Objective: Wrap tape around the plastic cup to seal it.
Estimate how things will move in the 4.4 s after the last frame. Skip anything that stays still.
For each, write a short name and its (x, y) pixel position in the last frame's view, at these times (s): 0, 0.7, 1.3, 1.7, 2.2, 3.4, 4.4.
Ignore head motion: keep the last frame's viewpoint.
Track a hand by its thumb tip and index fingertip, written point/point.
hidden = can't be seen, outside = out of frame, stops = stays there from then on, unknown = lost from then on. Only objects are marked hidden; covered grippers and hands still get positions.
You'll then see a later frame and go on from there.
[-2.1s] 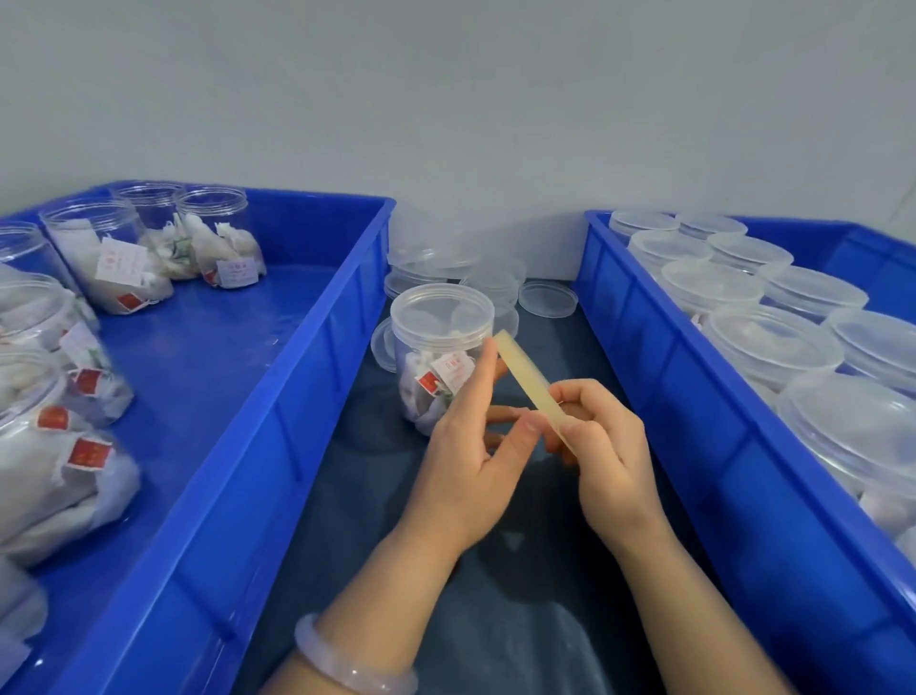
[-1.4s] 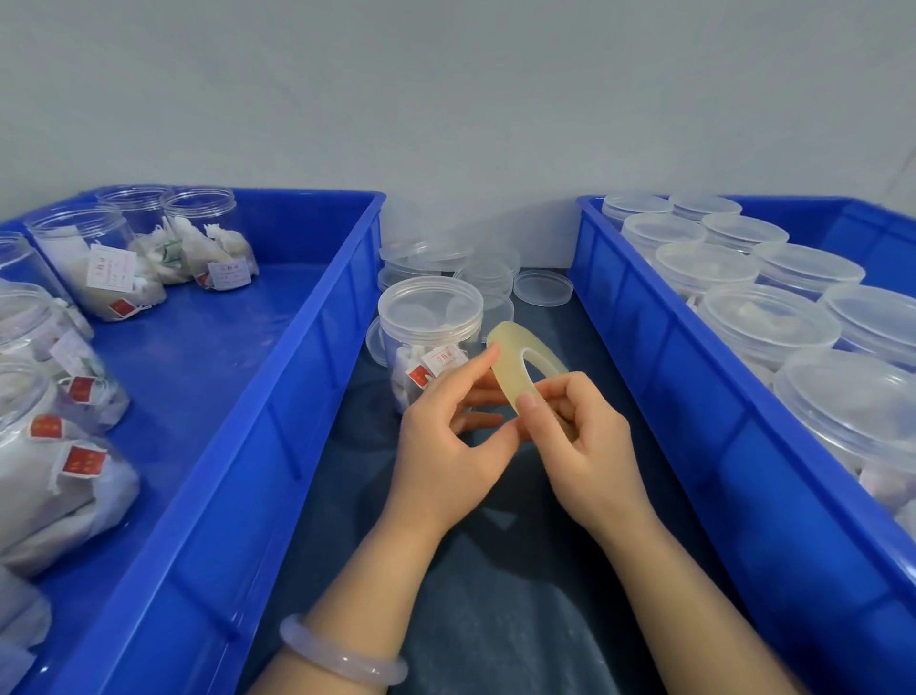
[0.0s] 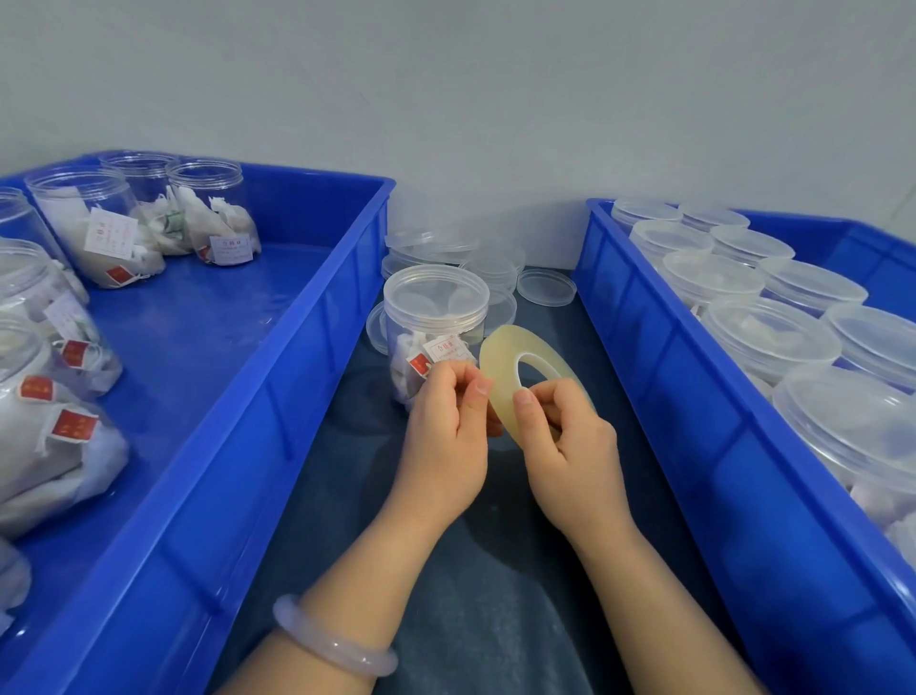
roll of clear tape: (532, 384) (539, 388) (537, 387) (534, 383) (534, 375) (509, 313) (518, 328)
left hand: (482, 372)/(491, 383) (479, 377)/(491, 379) (474, 371)/(486, 372) (481, 372)/(486, 372) (470, 361)/(477, 366) (496, 343)/(412, 279) (463, 324)/(415, 280)
right hand: (519, 390)/(517, 410) (514, 394)/(516, 414) (496, 402)/(509, 409) (487, 410)/(509, 372) (500, 377)/(493, 344) (465, 318)/(486, 327) (462, 328)/(476, 337)

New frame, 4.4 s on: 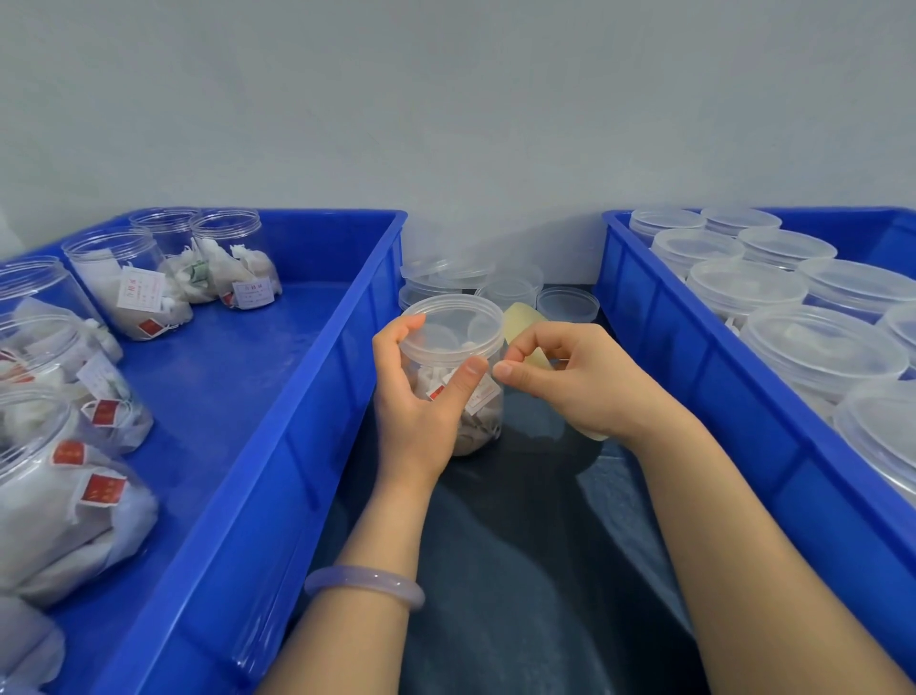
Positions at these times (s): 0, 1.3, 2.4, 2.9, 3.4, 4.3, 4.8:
roll of clear tape: (541, 358) (625, 398) (628, 414) (594, 416) (619, 398) (590, 394) (598, 421)
clear plastic cup of tea bags: (457, 373) (483, 432) (512, 468) (483, 405) (477, 433) (454, 428) (477, 445)
left hand: (483, 358)/(431, 317) (493, 370)/(455, 343) (440, 363)/(476, 355) (384, 304)/(457, 338) (491, 382)/(471, 331) (488, 389)/(424, 320) (491, 403)/(466, 339)
right hand: (483, 363)/(498, 371) (521, 367)/(520, 341) (528, 368)/(508, 346) (516, 327)/(493, 312) (537, 374)/(503, 319) (504, 376)/(484, 319) (495, 403)/(481, 337)

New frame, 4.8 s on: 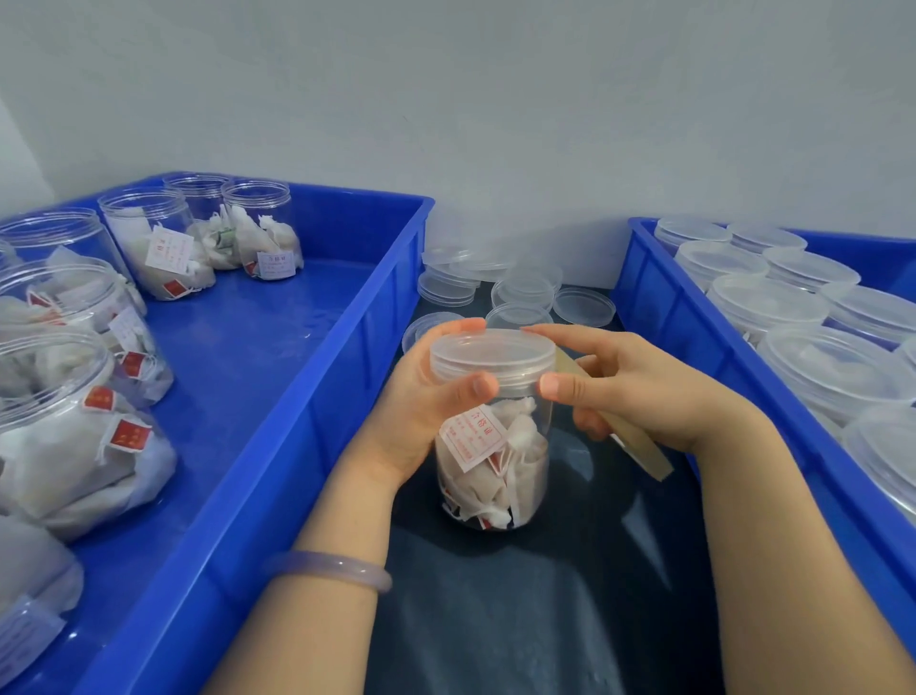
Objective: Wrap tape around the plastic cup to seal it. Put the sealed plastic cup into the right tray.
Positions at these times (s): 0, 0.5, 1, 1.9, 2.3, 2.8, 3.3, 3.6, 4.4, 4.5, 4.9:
roll of clear tape: (613, 416) (607, 392) (607, 419) (599, 414) (607, 416) (605, 416) (596, 405) (594, 404) (640, 441) (526, 480) (585, 436)
clear plastic cup of tea bags: (492, 428) (466, 408) (477, 426) (478, 421) (458, 408) (476, 417) (464, 424) (462, 422) (485, 411) (476, 385) (478, 383)
left hand: (515, 386)/(487, 327) (495, 362)/(449, 300) (512, 389)/(479, 311) (507, 391)/(476, 318) (501, 372)/(438, 284) (515, 435)/(494, 320) (514, 417)/(527, 344) (520, 407)/(527, 352) (511, 359)/(498, 316) (491, 323)/(476, 292) (471, 216)/(471, 231)
right hand: (516, 389)/(504, 326) (521, 382)/(508, 310) (525, 386)/(495, 321) (526, 386)/(498, 313) (527, 404)/(490, 328) (511, 404)/(494, 328) (517, 414)/(520, 324) (511, 408)/(518, 327) (539, 452)/(548, 396) (500, 531)/(501, 436) (523, 410)/(527, 352)

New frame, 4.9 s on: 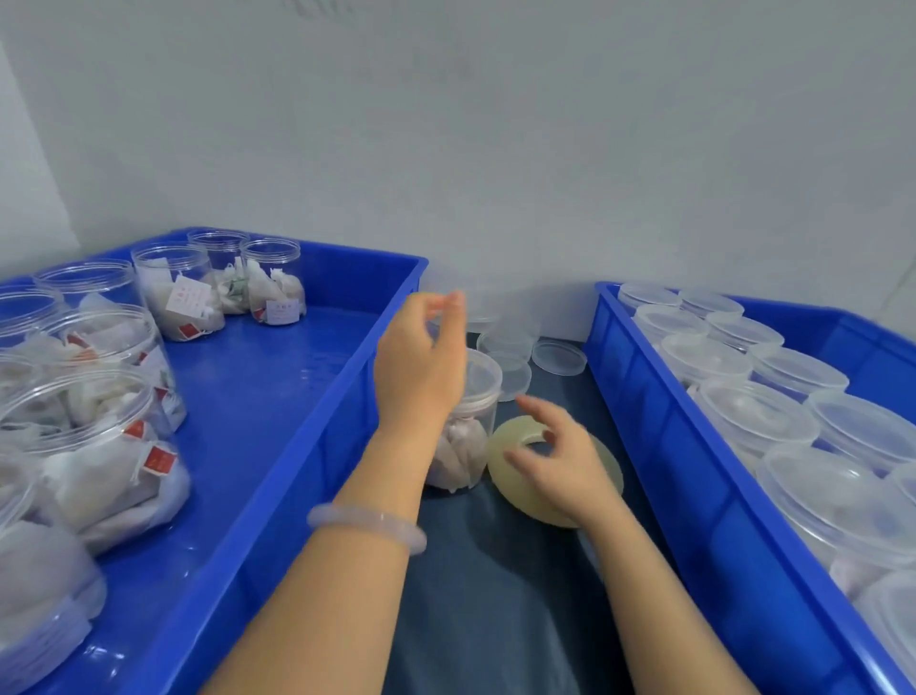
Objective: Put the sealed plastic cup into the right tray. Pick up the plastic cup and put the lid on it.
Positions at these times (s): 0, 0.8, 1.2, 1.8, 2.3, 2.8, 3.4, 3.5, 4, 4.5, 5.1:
clear plastic cup of tea bags: (464, 423) (457, 420) (459, 420) (457, 422) (458, 428) (463, 429) outside outside outside outside hidden
left hand: (461, 286)/(461, 296) (394, 366)/(440, 368) (397, 366)/(443, 369) (399, 364)/(446, 371) (439, 333)/(464, 334) (437, 355)/(458, 351) outside outside outside (915, 497)/outside (139, 436)/(157, 414)
right hand: (502, 448)/(506, 397) (500, 413)/(497, 413) (486, 424)/(502, 403) (493, 411)/(506, 411) (492, 329)/(482, 332) (495, 365)/(478, 347) outside unknown

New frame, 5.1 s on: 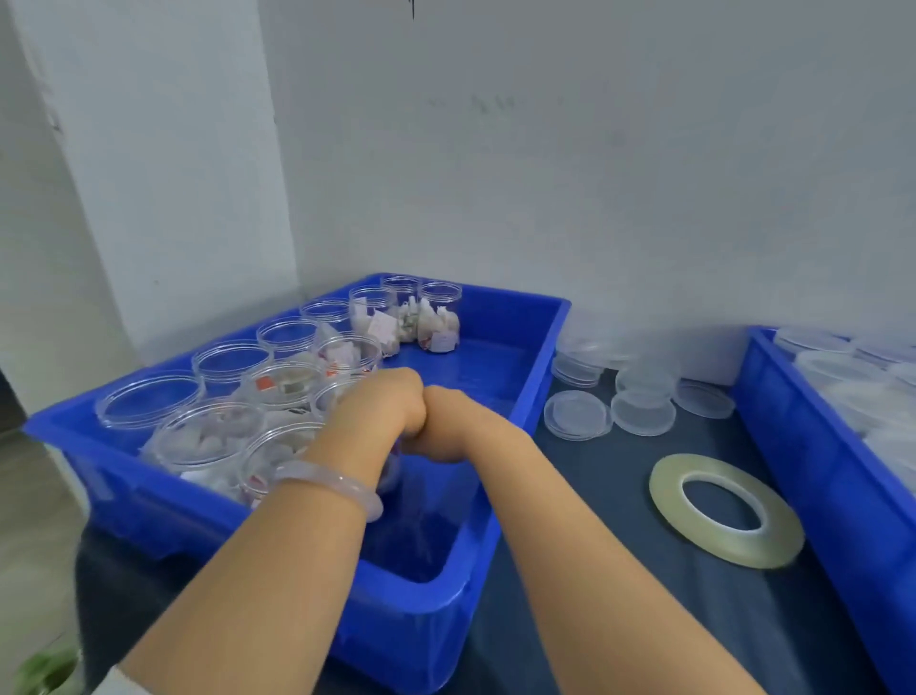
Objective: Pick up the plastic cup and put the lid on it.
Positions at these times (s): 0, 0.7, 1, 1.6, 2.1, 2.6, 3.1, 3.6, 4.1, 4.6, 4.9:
clear plastic cup of tea bags: (365, 437) (631, 452) (614, 446) (633, 453) (631, 453) (627, 461) stops
translucent plastic lid: (643, 408) (643, 408) (640, 409) (642, 406) (650, 392) (626, 414) (622, 412) (629, 414) (629, 409) (633, 402) (627, 415)
left hand: (391, 424)/(395, 411) (625, 374)/(587, 362) (595, 384)/(601, 376) (594, 381)/(610, 371) (579, 387)/(619, 382) (570, 401)/(611, 425) (571, 404)/(598, 434) (573, 408)/(618, 437) (575, 408)/(621, 431) (577, 404)/(616, 430) (573, 408)/(600, 435)
right hand: (398, 440)/(405, 436) (596, 454)/(622, 407) (651, 435)/(649, 396) (647, 386)/(630, 387) (611, 401)/(624, 358) (589, 426)/(590, 383) (578, 404)/(602, 382) (593, 426)/(592, 389) (593, 418)/(594, 384) (599, 404)/(600, 382) (595, 421)/(588, 396)

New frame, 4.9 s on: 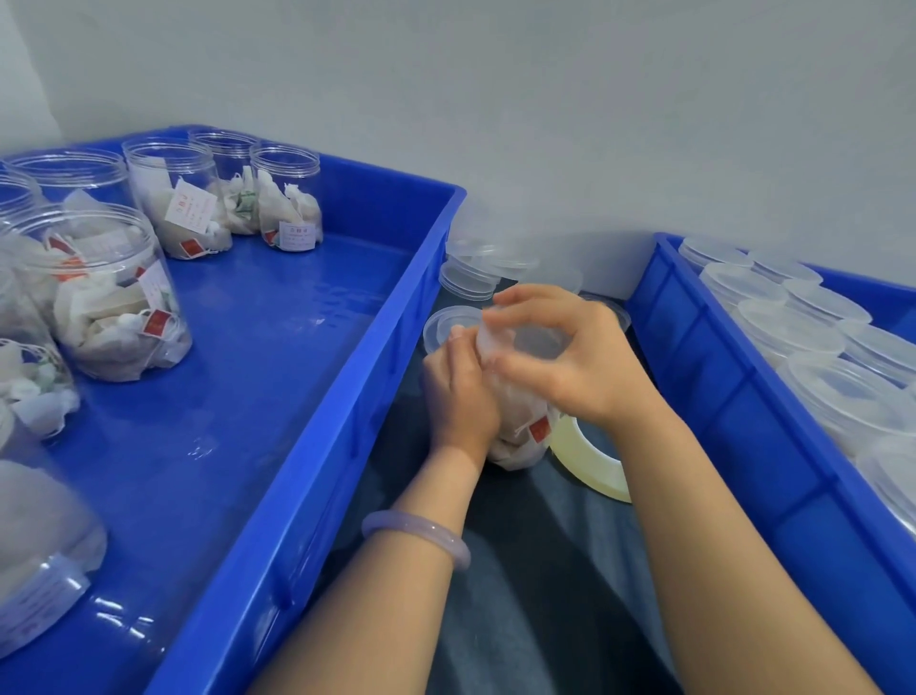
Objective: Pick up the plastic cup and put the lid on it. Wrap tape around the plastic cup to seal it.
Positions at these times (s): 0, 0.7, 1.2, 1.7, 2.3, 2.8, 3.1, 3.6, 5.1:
roll of clear tape: (601, 451) (601, 451) (615, 438) (631, 435) (618, 433) (643, 435) (611, 410) (605, 377) (592, 358)
clear plastic cup of tea bags: (517, 403) (515, 397) (490, 368) (488, 354) (488, 354) (488, 354) (488, 354) (488, 354) (495, 366)
translucent plastic lid: (522, 341) (525, 338) (495, 317) (501, 312) stops
left hand: (455, 330)/(486, 368) (458, 318)/(507, 331) (417, 315)/(466, 345) (581, 435)/(571, 385) (540, 407)/(561, 413) (569, 428)/(566, 427) (559, 404)/(557, 409) (542, 375)/(535, 385) (527, 337)/(493, 306)
right hand: (480, 350)/(474, 316) (478, 370)/(498, 295) (576, 405)/(579, 401) (567, 438)/(576, 421) (556, 440)/(565, 411) (577, 431)/(565, 396) (572, 417)/(551, 403) (555, 369)/(556, 381) (534, 351)/(556, 339)

